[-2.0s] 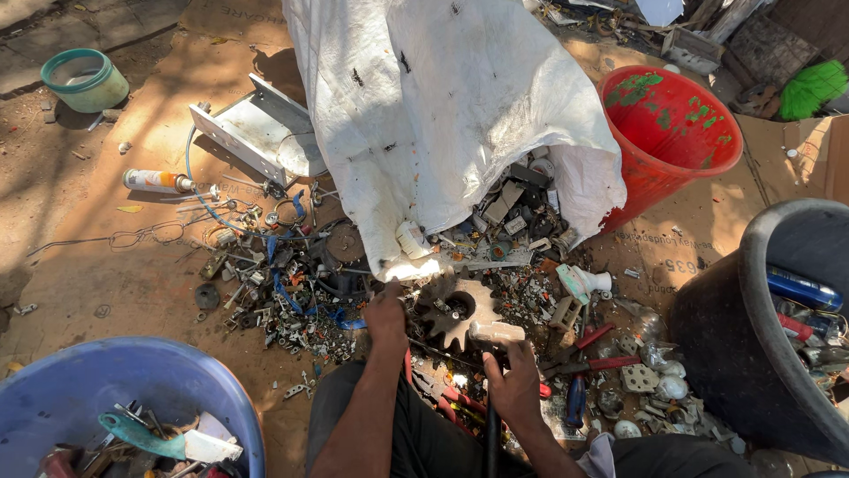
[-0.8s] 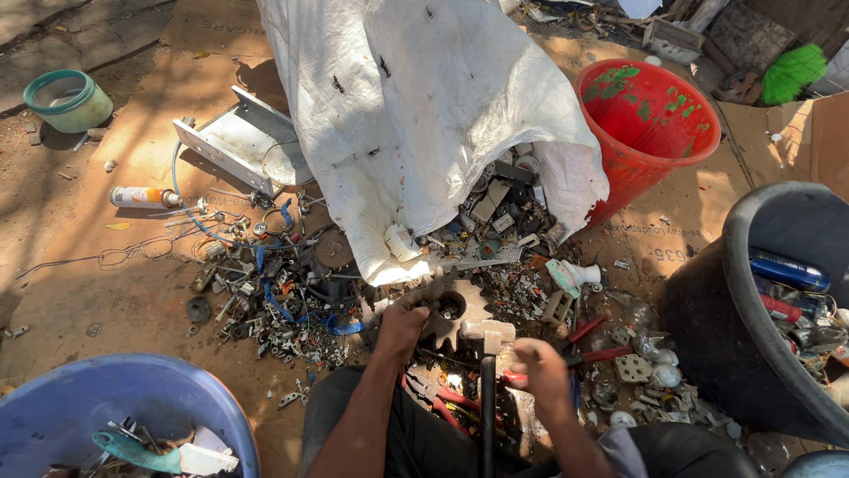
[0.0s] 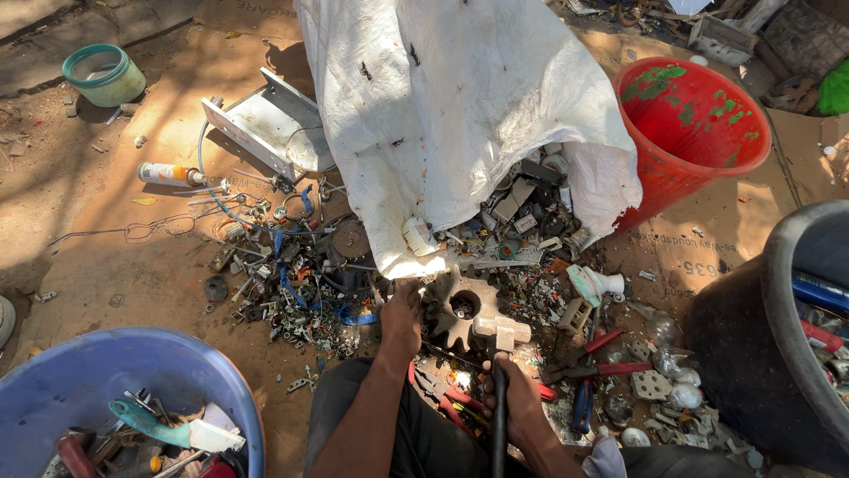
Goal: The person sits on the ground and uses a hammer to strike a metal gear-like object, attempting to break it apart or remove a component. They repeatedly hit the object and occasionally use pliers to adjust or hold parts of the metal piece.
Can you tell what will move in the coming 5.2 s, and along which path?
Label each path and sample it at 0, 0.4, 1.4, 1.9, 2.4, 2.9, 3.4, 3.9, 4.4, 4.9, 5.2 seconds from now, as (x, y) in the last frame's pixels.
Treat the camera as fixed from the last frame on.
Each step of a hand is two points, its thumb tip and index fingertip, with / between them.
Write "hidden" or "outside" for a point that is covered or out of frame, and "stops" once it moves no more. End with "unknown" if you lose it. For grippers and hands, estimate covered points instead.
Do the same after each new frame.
metal hammer with dark handle: (501, 361) (479, 319) (472, 319) (467, 321) (459, 320) (488, 335) (495, 352) (505, 367) (514, 376) stops
small dark metal component: (417, 292) (417, 306) (431, 311) (433, 309) (431, 307) (434, 307) (439, 310) (443, 302) (436, 322) (495, 385) (428, 346)
left hand: (411, 289)/(417, 281) (423, 305)/(420, 298) (434, 316)/(424, 300) (437, 319)/(432, 304) (432, 322)/(431, 302) (437, 316)/(421, 297) (436, 325)/(437, 304) (440, 323)/(443, 315) (443, 321)/(442, 307) (488, 384)/(493, 377) (424, 340)/(427, 344)
right hand: (503, 357)/(485, 369) (473, 332)/(475, 339) (468, 336)/(475, 332) (467, 334)/(473, 323) (466, 337)/(475, 329) (488, 337)/(482, 342) (477, 355)/(492, 355) (478, 368)/(493, 364) (497, 367)/(513, 345) (504, 394)/(501, 386) (528, 368)/(528, 358)

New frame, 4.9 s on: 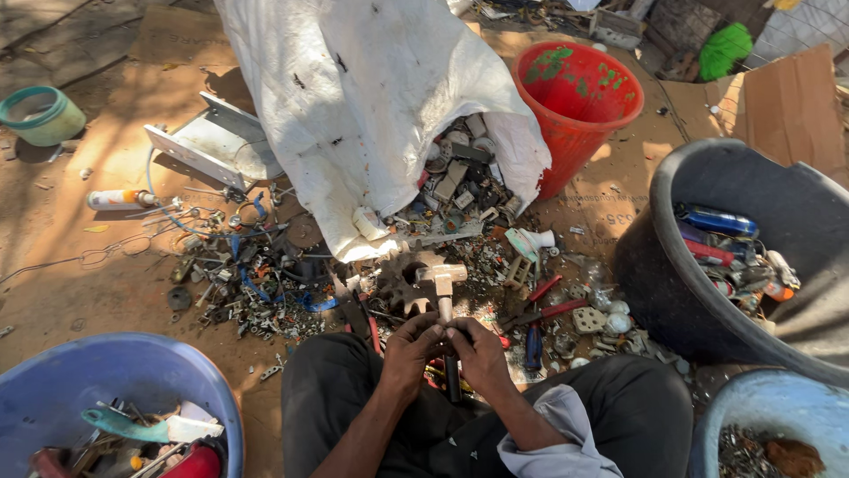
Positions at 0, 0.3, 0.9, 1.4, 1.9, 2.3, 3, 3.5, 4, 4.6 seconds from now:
red-handled pliers: (432, 372) (432, 372) (409, 360) (426, 332) (418, 332) (416, 331) (412, 330) (429, 322) stops
small dark metal component: (442, 328) (383, 311) (340, 299) (383, 288) (392, 290) stops
left hand: (435, 328)/(439, 323) (378, 306)/(382, 310) (322, 292)/(329, 293) (360, 285)/(365, 288) (386, 288)/(390, 295) (384, 288)/(389, 295) (374, 287)/(381, 288) (379, 290)/(388, 283) (393, 285)/(397, 283) (387, 285)/(393, 285)
right hand: (449, 333)/(447, 329) (472, 314)/(472, 307) (420, 374)/(429, 371) (426, 357)/(433, 350) (415, 354)/(415, 350) (413, 351)/(420, 351) (409, 344)/(413, 351) (420, 339)/(430, 350) (416, 343)/(435, 349) (415, 344)/(437, 346)

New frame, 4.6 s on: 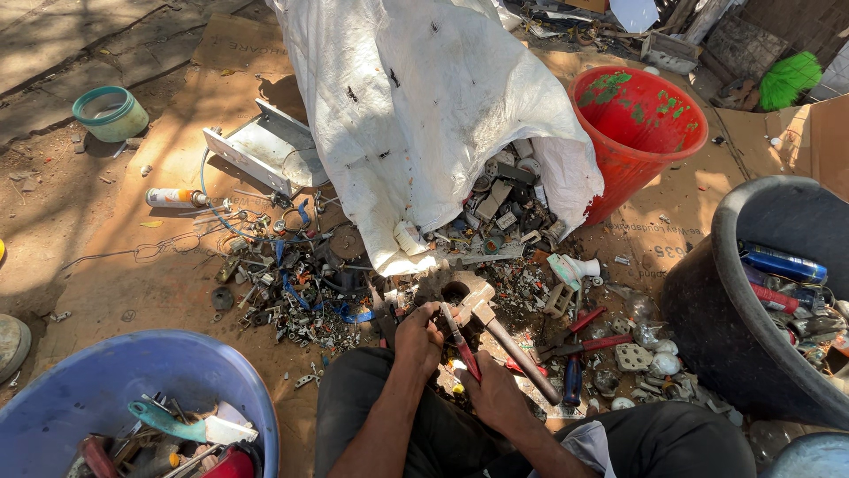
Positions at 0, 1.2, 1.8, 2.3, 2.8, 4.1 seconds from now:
red-handled pliers: (463, 345) (478, 406) stops
small dark metal component: (436, 308) (433, 315) (454, 320) hidden hidden hidden
left hand: (428, 303)/(434, 304) (426, 311)/(428, 303) (428, 309)/(455, 315) (392, 305)/(406, 302) (427, 304)/(431, 305) (437, 307)/(423, 301)
right hand: (457, 369)/(479, 373) (477, 348)/(471, 355) (489, 314)/(480, 314) (529, 368)/(521, 351) (824, 477)/(829, 472) (490, 237)/(494, 228)

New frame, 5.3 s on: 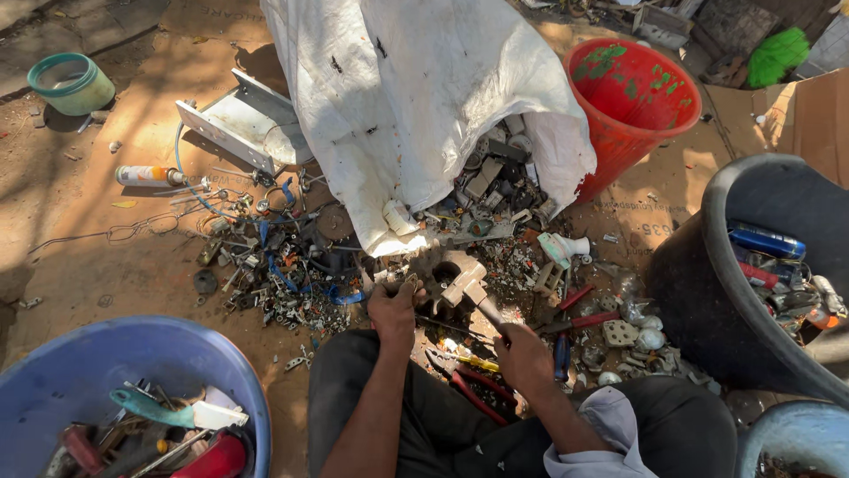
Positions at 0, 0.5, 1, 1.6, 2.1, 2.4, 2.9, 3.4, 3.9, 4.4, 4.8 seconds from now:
red-handled pliers: (470, 381) (459, 376) (464, 338) (462, 331) (456, 333) (454, 333) (453, 332) (458, 333) (461, 332) (454, 326) (455, 328)
small brass-colored switch part: (403, 280) (420, 283) (428, 269) (443, 278) (426, 281) (417, 289) (420, 286) (423, 290) (422, 300) (388, 281) (394, 279)
left hand: (412, 283)/(410, 284) (414, 279)/(409, 279) (418, 274)/(422, 267) (442, 286)/(439, 278) (422, 281)/(429, 277) (410, 282)/(418, 278) (407, 282)/(413, 272) (420, 289)/(425, 290) (409, 285)/(419, 284) (390, 279)/(398, 284) (356, 271)/(392, 263)
right hand: (487, 345)/(493, 332) (467, 386)/(485, 392) (477, 381)/(462, 341) (464, 366)/(460, 337) (454, 361)/(464, 354) (455, 356)/(464, 348) (449, 360)/(453, 351) (454, 362)/(461, 348) (457, 359)/(459, 344) (451, 356)/(454, 346) (453, 358)/(462, 356)

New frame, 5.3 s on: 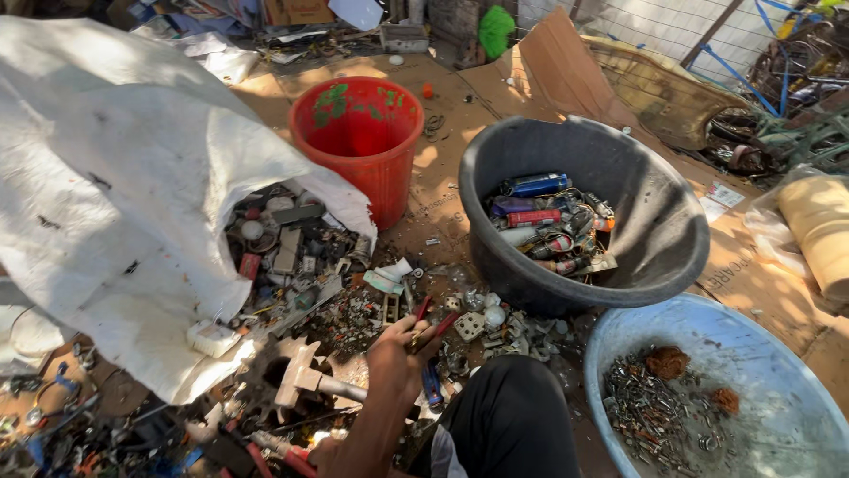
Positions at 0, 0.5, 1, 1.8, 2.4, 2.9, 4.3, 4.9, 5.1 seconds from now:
metal hammer with dark handle: (338, 388) (338, 388) (338, 388) (338, 388) (324, 392) (308, 403) (304, 396) (288, 385) (309, 408)
red-handled pliers: (292, 455) (291, 462) (316, 473) (325, 459) stops
pink rectangular casing: (248, 266) (248, 266) (248, 266) (265, 255) (218, 404) (250, 412) (244, 416) (250, 402) (253, 404)
white woven sack of scrap: (146, 199) (146, 199) (146, 199) (181, 200) (158, 225) stops
left hand: (407, 323)/(417, 310) (372, 309)/(368, 300) (299, 326)/(293, 325) (273, 268)/(255, 254) (226, 417)/(203, 418) (255, 429)/(243, 430) (248, 439)/(240, 439) (245, 423)/(237, 414) (250, 424)/(241, 417)
right hand: (342, 461)/(359, 449) (334, 470)/(344, 463) outside (330, 465)/(331, 454) (333, 411)/(349, 395) (316, 414)/(325, 423) (303, 410)/(322, 427) (286, 428)/(285, 415) (279, 429)/(298, 408)

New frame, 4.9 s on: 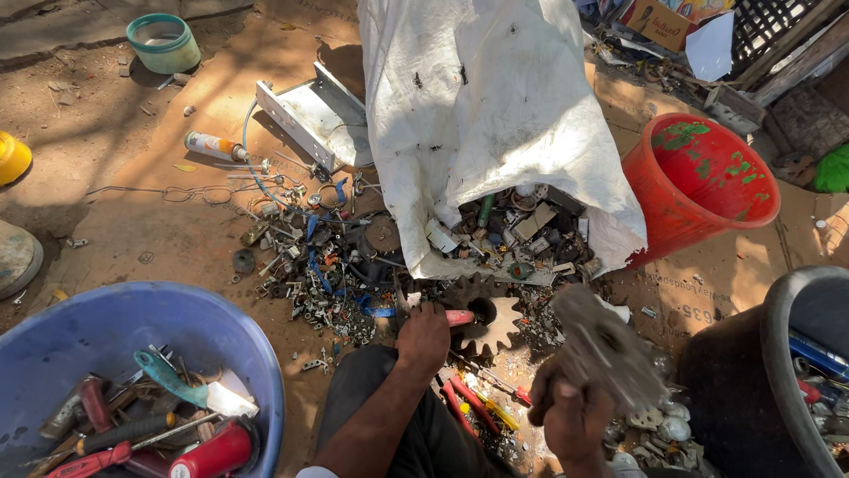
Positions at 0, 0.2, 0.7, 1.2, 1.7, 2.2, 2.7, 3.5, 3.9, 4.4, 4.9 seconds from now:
metal hammer with dark handle: (600, 358) (560, 378) (616, 422) (538, 350) (551, 373) (528, 356) (509, 383) (564, 408) (547, 401) (558, 386) (558, 386)
pink rectangular casing: (458, 317) (458, 321) (462, 324) (460, 320) (457, 328) (449, 310) (448, 301) outside (840, 364) stops
white woven sack of scrap: (488, 135) (488, 135) (488, 135) (488, 135) (488, 135) (488, 135) (488, 135) (488, 135) (488, 135) (488, 135) (517, 135)
left hand: (438, 328)/(434, 316) (441, 331)/(435, 320) (442, 335)/(440, 320) (443, 344)/(434, 329) (436, 336)/(431, 331) (437, 330)/(426, 316) (478, 330)/(462, 304) (474, 318)/(465, 310) (460, 304)/(455, 300) (496, 268)/(488, 248) (523, 220)/(512, 213)
right hand: (568, 387)/(546, 369) (523, 372)/(524, 363) (564, 420)/(555, 380) (533, 362)/(526, 386) (517, 370)/(518, 369) (522, 366)/(516, 388) (487, 398)/(495, 404) (721, 372)/(696, 366) (543, 354)/(540, 348) (504, 363)/(511, 356) (500, 362)/(502, 355)

